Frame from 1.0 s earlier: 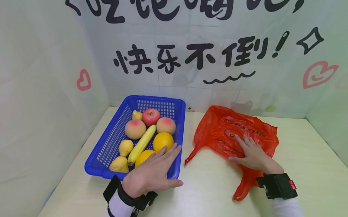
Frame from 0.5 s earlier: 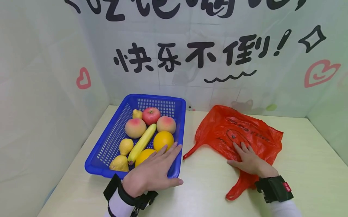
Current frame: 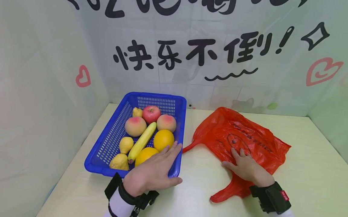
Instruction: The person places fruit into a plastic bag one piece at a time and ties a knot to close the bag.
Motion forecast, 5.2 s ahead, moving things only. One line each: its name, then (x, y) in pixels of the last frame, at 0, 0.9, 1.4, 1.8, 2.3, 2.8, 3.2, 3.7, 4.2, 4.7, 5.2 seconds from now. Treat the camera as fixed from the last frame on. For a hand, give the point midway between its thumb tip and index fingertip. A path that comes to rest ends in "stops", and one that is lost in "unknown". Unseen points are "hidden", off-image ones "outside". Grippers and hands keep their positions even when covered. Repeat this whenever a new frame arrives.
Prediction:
red plastic bag: (240, 142) (244, 144) (244, 144) (244, 143) (241, 145) (237, 148) (237, 149) (239, 145) (245, 147) (243, 149) (235, 151)
left hand: (180, 159) (181, 170) (202, 180) (213, 182) (217, 172) (222, 174) (221, 174) (210, 169) (208, 167) (212, 169) (219, 162)
right hand: (223, 154) (226, 157) (224, 162) (225, 158) (227, 158) (231, 149) (243, 141) (261, 131) (274, 127) (262, 131) (246, 138)

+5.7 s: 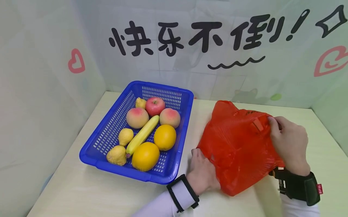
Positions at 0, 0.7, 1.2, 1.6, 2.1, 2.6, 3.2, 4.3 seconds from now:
red plastic bag: (239, 146) (245, 147) (247, 145) stops
left hand: (212, 167) (216, 156) (216, 163) (220, 162) (176, 129) (164, 124) (165, 137) (166, 138)

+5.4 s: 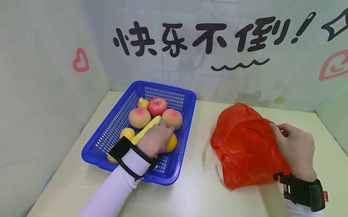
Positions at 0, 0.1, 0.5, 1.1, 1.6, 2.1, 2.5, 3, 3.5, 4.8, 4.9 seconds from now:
orange: (169, 141) (169, 141) (169, 139) (169, 134) (178, 128) (200, 129) (227, 134) (243, 142) (248, 139) stops
left hand: (168, 137) (168, 137) (167, 136) (166, 131) (175, 128) (194, 128) (218, 134) (234, 142) (239, 141) (243, 140) (243, 141)
right hand: (267, 127) (267, 127) (267, 127) (269, 128) (268, 128) (267, 128) (265, 128) (265, 128) (262, 128) (260, 127) (259, 127)

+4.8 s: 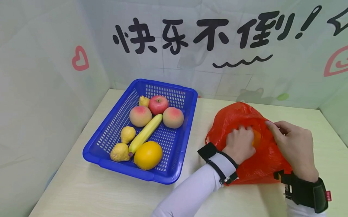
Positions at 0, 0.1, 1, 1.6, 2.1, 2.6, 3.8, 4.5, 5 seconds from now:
left hand: (245, 139) (245, 139) (242, 140) (245, 140) (245, 139) (220, 112) (174, 116) (174, 119) (174, 112)

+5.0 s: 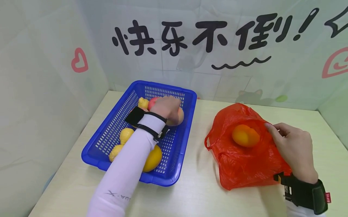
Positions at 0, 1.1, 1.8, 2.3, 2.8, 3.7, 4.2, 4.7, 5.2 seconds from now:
peach: (175, 116) (202, 102) (236, 124) (247, 132) (250, 141) hidden hidden hidden hidden
left hand: (173, 114) (199, 103) (232, 120) (242, 130) (246, 137) (252, 145) (252, 147) (252, 149) (249, 148)

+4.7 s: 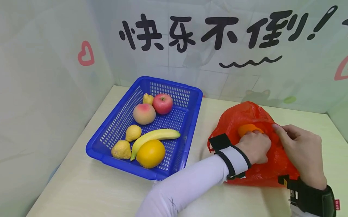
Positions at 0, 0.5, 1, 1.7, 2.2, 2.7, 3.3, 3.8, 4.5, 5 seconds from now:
red apple: (163, 104) (163, 104) (163, 104) (163, 104) (163, 104) (163, 104) (163, 104) (168, 104) stops
left hand: (258, 151) (255, 149) (254, 150) (256, 148) (245, 126) (218, 103) (179, 94) (170, 98) stops

